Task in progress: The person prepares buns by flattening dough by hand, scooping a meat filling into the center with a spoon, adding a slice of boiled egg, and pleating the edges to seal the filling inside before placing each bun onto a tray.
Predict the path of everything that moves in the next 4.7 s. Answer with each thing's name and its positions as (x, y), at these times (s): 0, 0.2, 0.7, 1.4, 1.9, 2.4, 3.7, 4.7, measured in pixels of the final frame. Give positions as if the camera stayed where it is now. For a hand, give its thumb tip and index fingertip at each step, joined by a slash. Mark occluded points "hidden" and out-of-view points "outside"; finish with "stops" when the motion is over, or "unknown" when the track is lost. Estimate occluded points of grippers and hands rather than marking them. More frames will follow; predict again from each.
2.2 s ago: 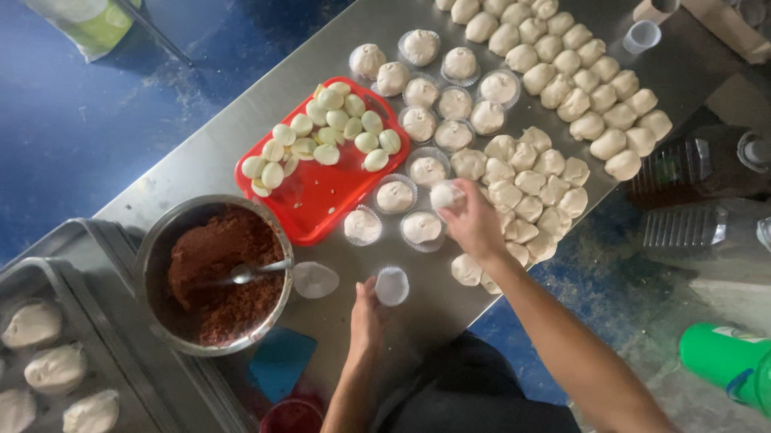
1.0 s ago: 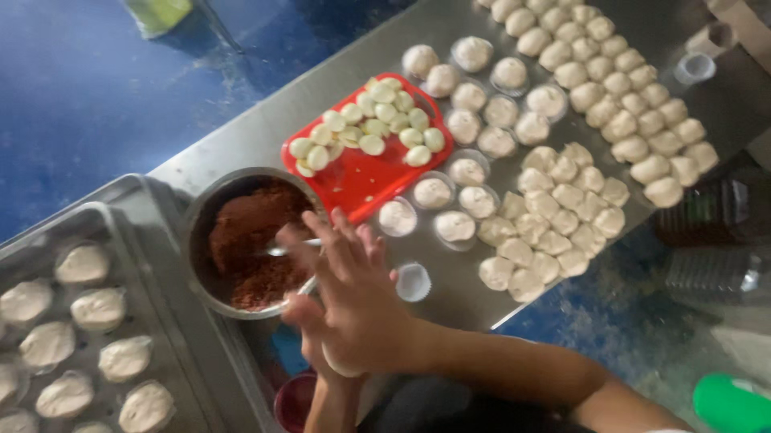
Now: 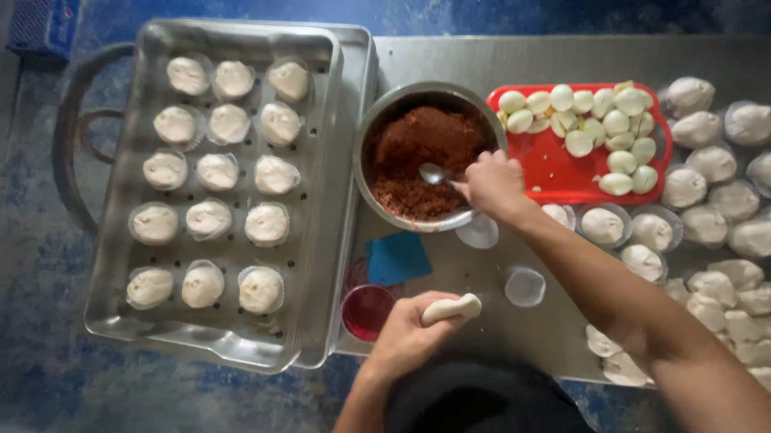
white bun dough piece: (452, 309) (431, 310) (409, 248) (402, 241) (424, 211) (437, 206) (443, 219) (449, 260)
metal spoon: (445, 179) (445, 162) (436, 190) (439, 209) (439, 198) (475, 195) (480, 213) (468, 205)
left hand: (459, 318)/(464, 306) (428, 309)/(426, 287) (405, 245)/(409, 235) (402, 237)/(406, 227) (398, 204)/(418, 195) (431, 200)/(435, 185) (443, 216)/(442, 200) (441, 261)/(438, 244)
right hand: (454, 186)/(467, 183) (459, 168)/(469, 166) (450, 200)/(450, 197) (456, 220)/(455, 220) (472, 214)/(456, 204) (498, 228)/(494, 201) (500, 240)/(499, 214) (574, 192)/(578, 186)

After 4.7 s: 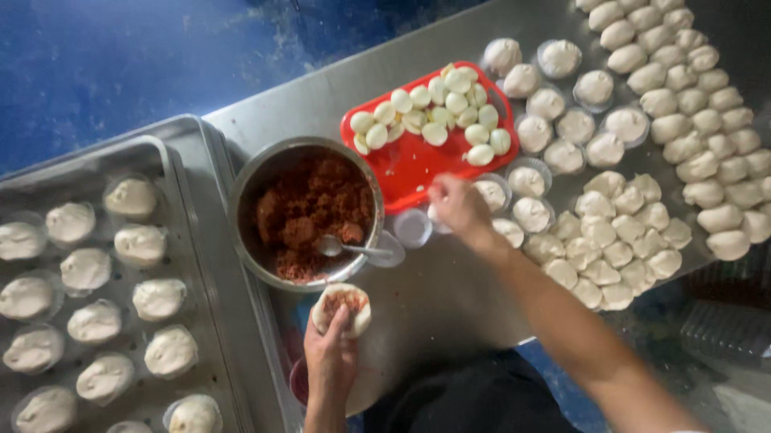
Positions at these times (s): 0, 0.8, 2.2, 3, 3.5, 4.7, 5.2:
white bun dough piece: (342, 310) (361, 313) (381, 314) (366, 317) (378, 320) (400, 341) (388, 319)
boiled egg slice: hidden (407, 288) (379, 318) (361, 323) (372, 334) hidden hidden
left hand: (342, 310)/(336, 292) (366, 312)/(363, 300) (378, 315)/(379, 290) (368, 332)/(355, 293) (385, 337)/(369, 300) (403, 339)/(404, 302) (389, 329)/(355, 276)
right hand: (433, 185)/(435, 178) (404, 304)/(404, 280) (395, 318)/(389, 307) (411, 313)/(404, 296) (408, 321)/(408, 307) (415, 340)/(407, 328) (412, 331)/(400, 316)

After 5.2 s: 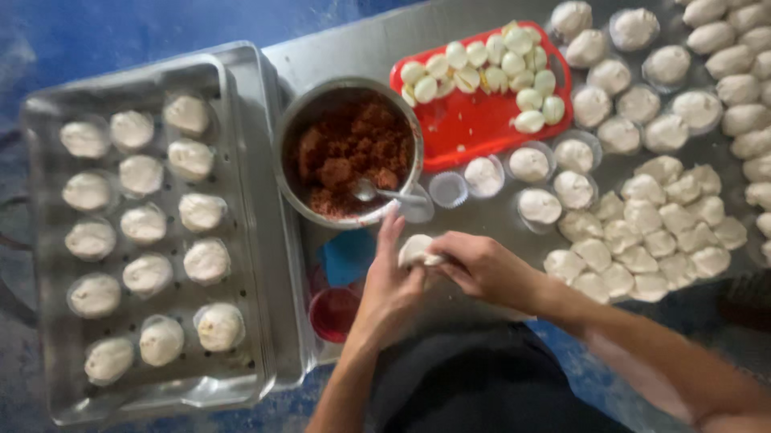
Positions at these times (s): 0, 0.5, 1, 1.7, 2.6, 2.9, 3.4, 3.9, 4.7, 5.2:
white bun dough piece: (418, 253) (433, 269) (414, 272) (437, 274) (436, 276) (431, 280) (533, 249) (552, 250) (559, 220) (769, 126)
white paper liner: (416, 206) (416, 206) (416, 206) (416, 206) (416, 206) (416, 206) (430, 203) (500, 250) (516, 262) (516, 262)
white paper liner: hidden hidden hidden hidden hidden hidden hidden hidden (551, 212) (756, 120)
left hand: (418, 262)/(392, 210) (429, 273)/(425, 244) (386, 295)/(400, 250) (435, 280)/(442, 247) (424, 248)/(439, 264) (414, 257)/(440, 270) (465, 227)/(450, 218) (468, 236)/(488, 248) (477, 226)/(465, 215) (433, 239)/(445, 240)
right hand: (440, 267)/(431, 249) (436, 280)/(428, 256) (433, 280)/(426, 270) (460, 279)/(457, 261) (451, 281)/(451, 270) (445, 292)/(439, 268) (532, 258)/(542, 234) (546, 269)/(566, 243) (548, 234)/(562, 209) (738, 135)/outside

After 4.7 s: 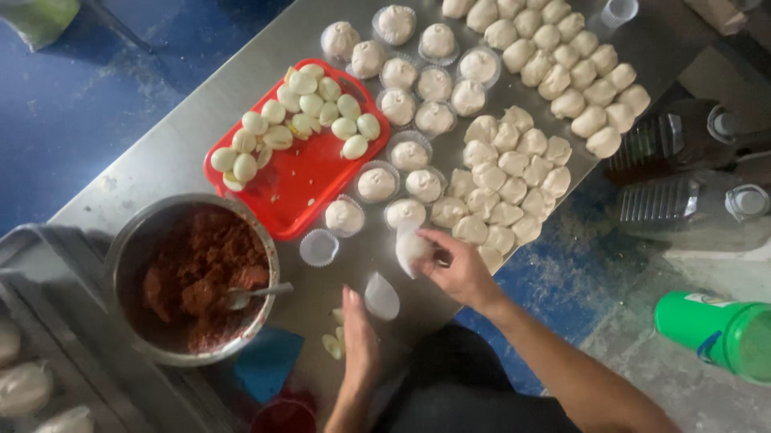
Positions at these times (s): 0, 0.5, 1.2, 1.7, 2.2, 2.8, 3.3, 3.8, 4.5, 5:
white bun dough piece: (417, 249) (522, 88) (508, 97) stops
white bun dough piece: (518, 119) (517, 120) (517, 121) (383, 316) (297, 415) outside (266, 415) (228, 387) (190, 353) (201, 383)
metal spoon: (255, 293) (255, 293) (255, 293) (255, 293) (255, 293) (255, 293) (210, 294) (235, 330) (239, 315) (233, 309)
white paper liner: (406, 247) (511, 88) (510, 114) stops
left hand: (353, 294)/(346, 281) (332, 318)/(350, 304) (335, 318)/(357, 309) (315, 282)/(355, 235) (225, 408)/(265, 308) outside/(315, 431) (253, 420)/(260, 396) (227, 388)/(223, 372) (161, 361)/(180, 336) (166, 397)/(187, 362)
right hand: (413, 269)/(415, 237) (507, 105)/(539, 87) (513, 127)/(524, 116) (386, 298)/(371, 276) (232, 408)/(238, 320) (263, 381)/(265, 378) (228, 302)/(232, 296) (249, 334)/(238, 330) (277, 325)/(257, 316) (253, 315)/(245, 303)

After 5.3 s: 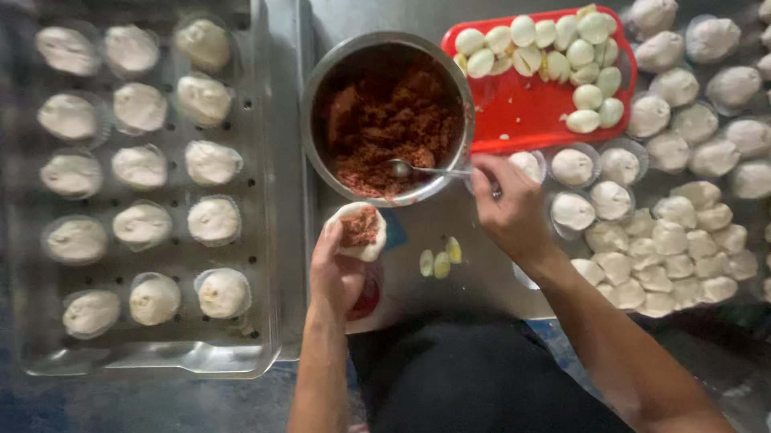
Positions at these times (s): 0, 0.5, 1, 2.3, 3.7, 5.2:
white bun dough piece: (357, 231) (398, 245) (419, 252) (417, 263) (449, 284) (437, 291)
boiled egg slice: (453, 250) (462, 255) (424, 252) (426, 263) hidden hidden
left hand: (336, 224)/(351, 210) (375, 235)/(395, 220) (422, 255)/(425, 229) (436, 279)/(417, 238) (435, 258)/(457, 260) (428, 328)/(433, 262)
right hand: (481, 178)/(477, 166) (458, 250)/(463, 236) (438, 263)/(437, 251) (456, 273)/(458, 258) (457, 298)/(457, 286) (453, 310)/(450, 295)

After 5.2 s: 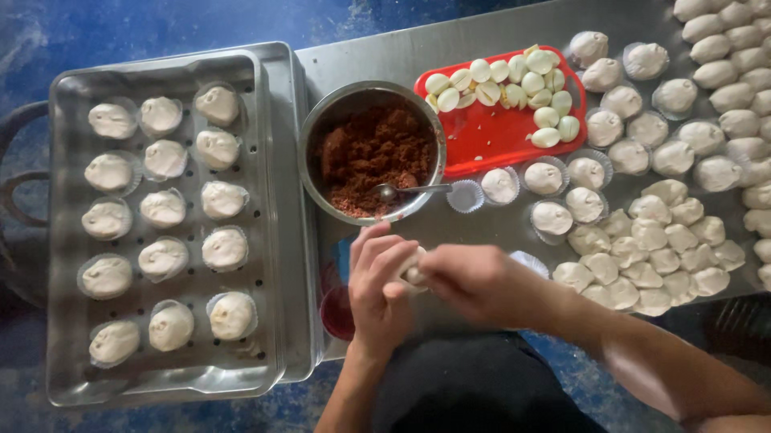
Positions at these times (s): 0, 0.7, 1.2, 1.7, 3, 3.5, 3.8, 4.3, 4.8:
white bun dough piece: (413, 269) (407, 278) (424, 285) (524, 293) (755, 209) (725, 208) stops
white bun dough piece: (728, 254) (728, 254) (728, 254) (728, 254) hidden outside (577, 270) (403, 308) (364, 288)
left hand: (402, 291)/(408, 247) (386, 269)/(398, 204) (424, 268)/(414, 225) (465, 265)/(455, 245) (433, 251)/(449, 263) (427, 245)/(448, 257) (473, 222)/(512, 227) (334, 245)/(392, 190) (345, 255)/(352, 199)
right hand: (429, 285)/(424, 270) (427, 291)/(424, 280) (446, 297)/(439, 286) (530, 303)/(540, 278) (755, 206)/outside outside (602, 270)/(602, 253) (381, 258)/(416, 193) (391, 285)/(390, 267)

